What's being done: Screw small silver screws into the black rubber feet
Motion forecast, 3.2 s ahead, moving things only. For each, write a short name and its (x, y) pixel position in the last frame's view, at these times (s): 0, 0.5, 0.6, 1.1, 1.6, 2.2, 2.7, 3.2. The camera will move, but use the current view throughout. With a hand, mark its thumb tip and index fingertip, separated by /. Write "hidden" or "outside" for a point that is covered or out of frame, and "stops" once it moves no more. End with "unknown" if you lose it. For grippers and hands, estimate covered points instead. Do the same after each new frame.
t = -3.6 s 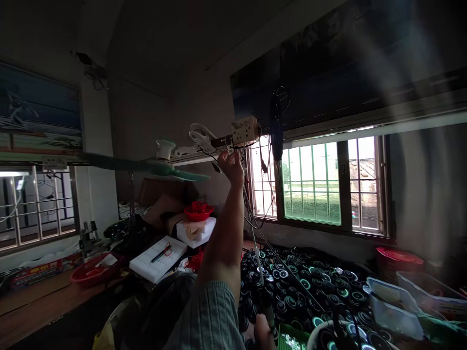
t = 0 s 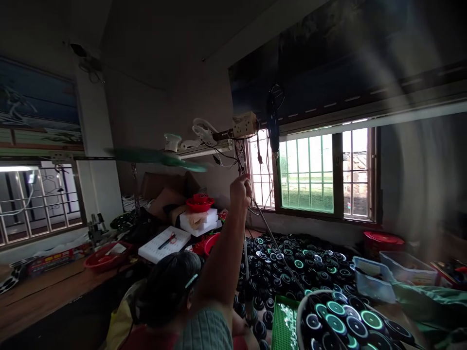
left hand: (246, 171)/(249, 174) (303, 272)/(312, 280) outside unknown

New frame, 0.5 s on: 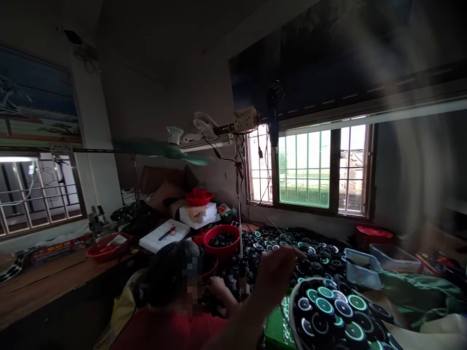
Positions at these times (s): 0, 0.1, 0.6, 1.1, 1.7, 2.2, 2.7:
left hand: (297, 254)/(304, 261) (351, 334)/outside unknown

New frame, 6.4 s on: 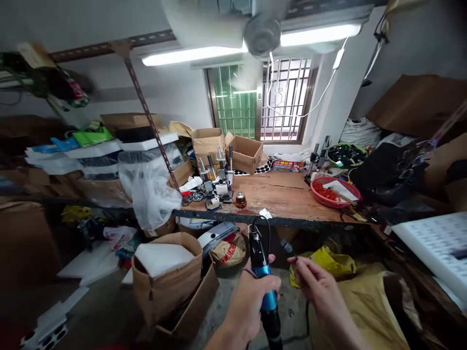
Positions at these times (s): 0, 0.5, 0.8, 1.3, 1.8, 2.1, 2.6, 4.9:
blue and black corded electric screwdriver: (265, 287) (269, 171) (276, 158) (291, 158) (301, 177) (309, 176) (303, 192) (322, 159)
left hand: (280, 284)/(274, 262) (276, 173)/(273, 172) (281, 161)/(278, 160) (278, 162)/(278, 162) (291, 170)/(289, 167) (293, 170)/(294, 170) (301, 165)/(295, 168) (296, 158)/(298, 159)
right hand: (297, 262)/(289, 263) (296, 159)/(295, 162) (281, 160)/(280, 162) (292, 163)/(291, 168) (301, 180)/(299, 184) (310, 177)/(304, 182) (304, 196)/(301, 198) (326, 145)/(321, 145)

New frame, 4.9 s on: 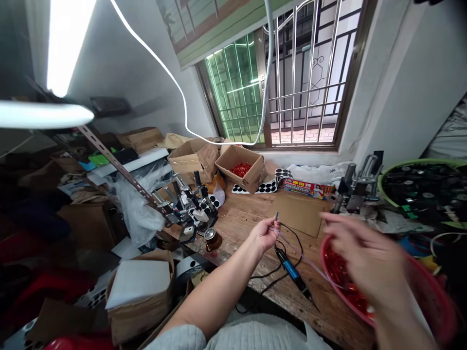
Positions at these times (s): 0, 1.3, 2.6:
left hand: (273, 213)/(277, 215) (282, 218)/(280, 217) (290, 199)/(295, 201)
right hand: (312, 228)/(305, 218) (289, 213)/(287, 210) (282, 192)/(280, 196)

